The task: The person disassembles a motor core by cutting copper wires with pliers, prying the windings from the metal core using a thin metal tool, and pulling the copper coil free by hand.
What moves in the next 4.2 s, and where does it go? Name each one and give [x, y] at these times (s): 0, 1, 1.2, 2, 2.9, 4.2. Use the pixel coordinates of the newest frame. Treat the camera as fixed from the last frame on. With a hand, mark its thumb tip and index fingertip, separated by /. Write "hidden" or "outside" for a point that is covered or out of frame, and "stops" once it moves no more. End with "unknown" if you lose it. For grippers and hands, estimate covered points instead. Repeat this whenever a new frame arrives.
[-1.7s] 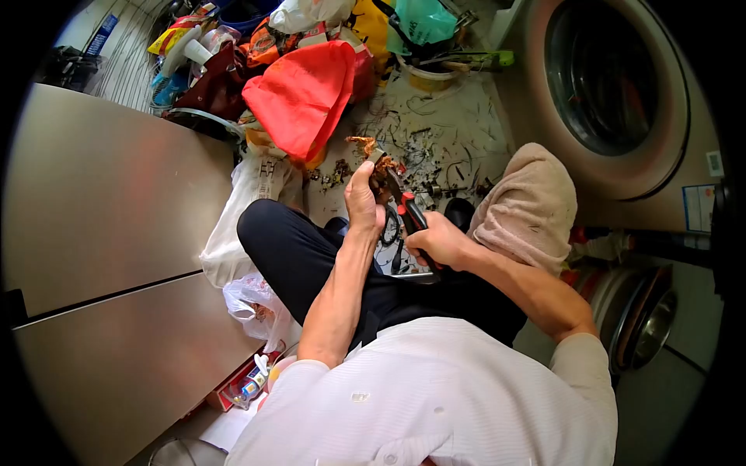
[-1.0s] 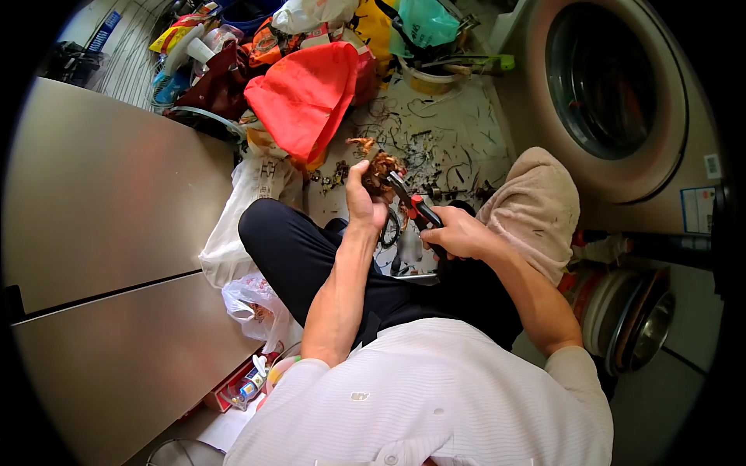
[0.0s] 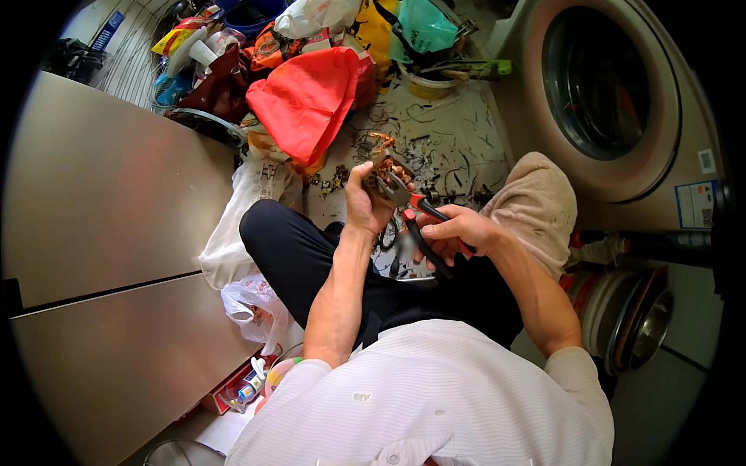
motor stator core with copper windings: [388, 177] [387, 169] [393, 169] [387, 165] [380, 164] [387, 166]
red and black pliers: [414, 210] [411, 216] [399, 216] [395, 213] [402, 224] [420, 195]
left hand: [366, 163]/[391, 158] [374, 164]/[390, 158] [377, 161]/[394, 157] [364, 159]/[399, 154] [355, 158]/[380, 150] [397, 190]/[386, 147]
right hand: [426, 232]/[412, 235] [406, 242]/[409, 252] [385, 248]/[387, 253] [406, 239]/[381, 242] [409, 250]/[394, 259] [438, 213]/[448, 204]

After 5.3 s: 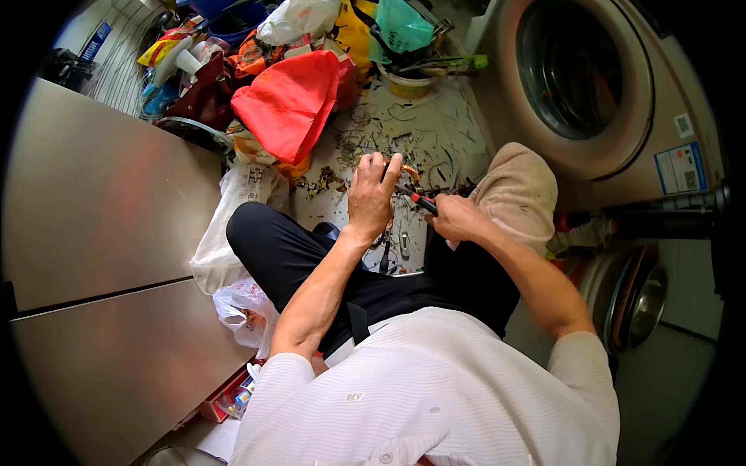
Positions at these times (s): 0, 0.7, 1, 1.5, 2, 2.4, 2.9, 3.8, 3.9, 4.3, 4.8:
motor stator core with copper windings: [388, 171] [369, 164] [374, 163] [387, 174] [388, 178] [381, 177] [384, 187] [399, 187] [388, 176] [377, 179] [344, 161]
red and black pliers: [420, 200] [403, 203] [409, 204] [421, 218] [422, 218] [419, 216] [418, 222] [416, 224] [415, 218] [415, 204] [417, 202]
left hand: [383, 186]/[398, 155] [387, 160]/[354, 145] [386, 165]/[373, 147] [390, 184]/[392, 159] [405, 177]/[389, 169] [391, 165]/[381, 165] [383, 174]/[384, 170] [413, 191]/[401, 176] [403, 173]/[388, 166] [362, 155]/[385, 164] [323, 148]/[341, 145]
right hand: [429, 217]/[442, 211] [422, 221]/[424, 217] [422, 222]/[426, 219] [437, 233]/[439, 226] [425, 233]/[434, 238] [426, 237]/[432, 233] [431, 241]/[433, 236] [425, 250]/[433, 255] [420, 242]/[431, 247] [417, 228]/[424, 233] [416, 217]/[423, 223]

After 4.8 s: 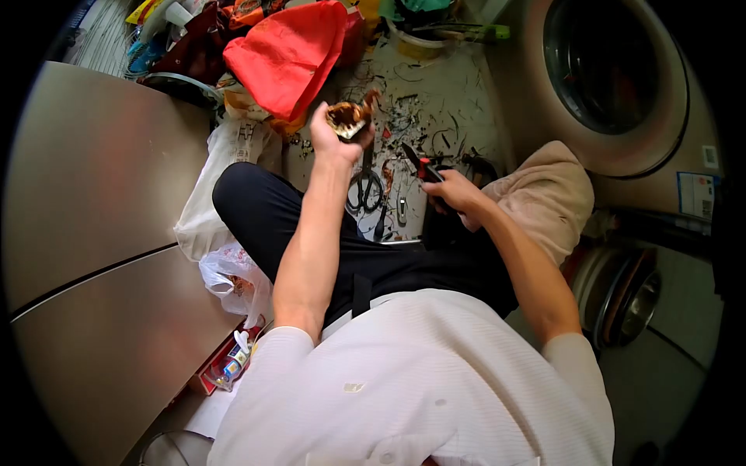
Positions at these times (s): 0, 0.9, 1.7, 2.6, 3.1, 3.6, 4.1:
motor stator core with copper windings: [347, 120] [317, 58] [329, 55] [340, 59] [345, 59] [336, 59] [327, 54]
red and black pliers: [424, 170] [403, 199] stops
black-handled screwdriver: [382, 219] [382, 219] [389, 207] [401, 98] [411, 104] [403, 103] [396, 99]
left hand: [324, 104]/[345, 101] [304, 35]/[319, 37] [313, 41]/[331, 41] [328, 41]/[345, 40] [339, 38]/[350, 43] [316, 41]/[341, 41] [316, 41]/[329, 36]
right hand: [423, 187]/[430, 194] [406, 191]/[415, 192] [383, 223]/[384, 231] [433, 142]/[423, 104] [438, 142]/[428, 109] [430, 140]/[416, 104] [423, 130]/[407, 95]

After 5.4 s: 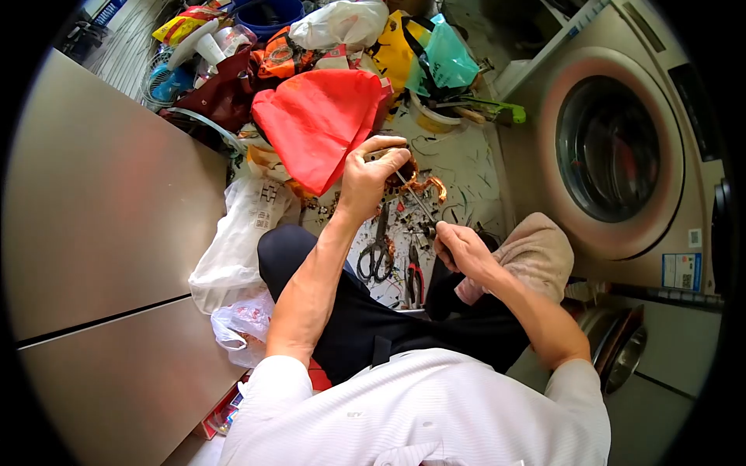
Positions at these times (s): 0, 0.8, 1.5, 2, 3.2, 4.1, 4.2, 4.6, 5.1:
motor stator core with copper windings: [396, 164] [431, 195] [392, 173] [385, 174] [405, 182] [407, 200] [411, 207] [425, 239] [443, 248]
black-handled screwdriver: [428, 217] [461, 236] [436, 228] [428, 225] [439, 243] [455, 258] [467, 264] [469, 283] [470, 289]
left hand: [406, 152]/[404, 143] [445, 198]/[443, 181] [372, 140]/[398, 146] [372, 150]/[390, 150] [417, 167]/[415, 161] [411, 180]/[421, 176] [412, 185]/[422, 181] [430, 222]/[436, 218] [441, 226]/[445, 219]
right hand: [440, 224]/[440, 252] [463, 242]/[489, 271] [439, 250]/[449, 260] [426, 238]/[436, 239] [436, 261]/[450, 280] [475, 278]/[466, 259] [486, 283]/[481, 266] [497, 284]/[488, 299] [495, 231]/[502, 267]

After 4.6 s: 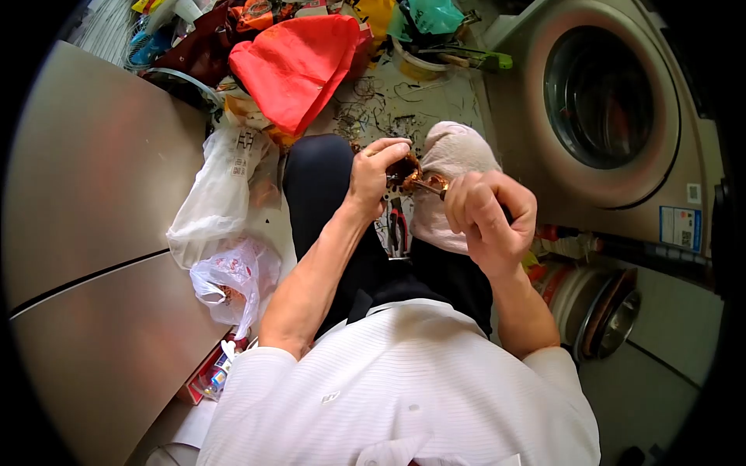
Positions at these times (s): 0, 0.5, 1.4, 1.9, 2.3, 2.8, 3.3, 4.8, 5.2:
motor stator core with copper windings: [401, 168] [421, 178] [407, 170] [405, 164] [362, 175] [353, 173] [346, 181] [366, 188] [373, 181]
black-handled screwdriver: [442, 191] [444, 211] [447, 236] [446, 236] [413, 226] [407, 213] [409, 233] [398, 216] [379, 188]
left hand: [405, 149]/[412, 146] [418, 154]/[423, 148] [397, 143]/[410, 147] [393, 135]/[405, 141] [347, 144]/[370, 144] [333, 142]/[357, 146] [326, 139]/[348, 146] [335, 142]/[384, 151] [321, 145]/[376, 151]
right hand: [475, 191]/[466, 212] [468, 131]/[480, 175] [469, 220]/[465, 218] [446, 260]/[452, 241] [422, 241]/[424, 232] [409, 223]/[422, 223] [413, 244]/[420, 232] [409, 227]/[421, 233] [395, 203]/[403, 214]

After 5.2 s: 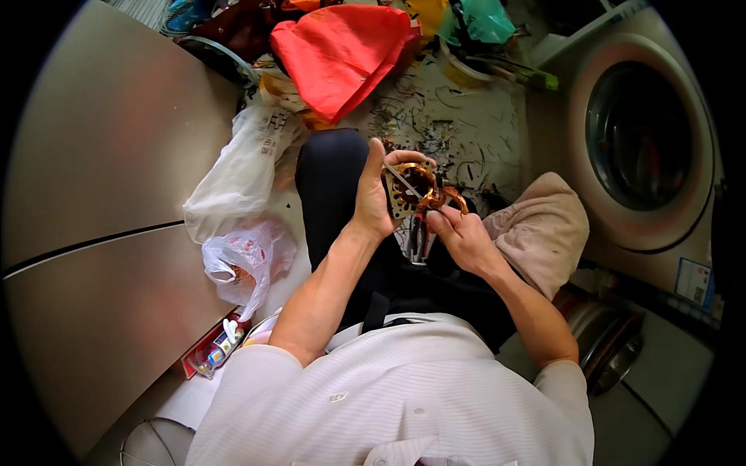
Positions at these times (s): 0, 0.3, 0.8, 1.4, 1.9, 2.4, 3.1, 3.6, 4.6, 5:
motor stator core with copper windings: [411, 186] [410, 181] [387, 174] [363, 142] [380, 80] [388, 72] [403, 71] [410, 70] [433, 91] [441, 96]
red and black pliers: [418, 235] [418, 235] [418, 235] [418, 235] [418, 235] [422, 201] [438, 166] [474, 126] [472, 132] [488, 142]
black-handled screwdriver: [420, 196] [416, 192] [421, 203] [455, 200] [408, 210] [395, 221] stops
left hand: [362, 140]/[419, 156] [401, 145]/[412, 153] [350, 124]/[391, 145] [333, 111]/[364, 114] [363, 48]/[386, 55] [367, 43]/[394, 50] [386, 41]/[398, 47] [423, 54]/[420, 50] [454, 97]/[445, 75] [462, 106]/[441, 71]
right hand: [430, 212]/[435, 224] [422, 209]/[433, 216] [425, 219]/[443, 224] [454, 215]/[463, 224] [404, 221]/[410, 231] [413, 236]/[427, 231] [424, 208]/[420, 216] [461, 178]/[462, 160] [440, 179]/[448, 177] [449, 181]/[452, 180]

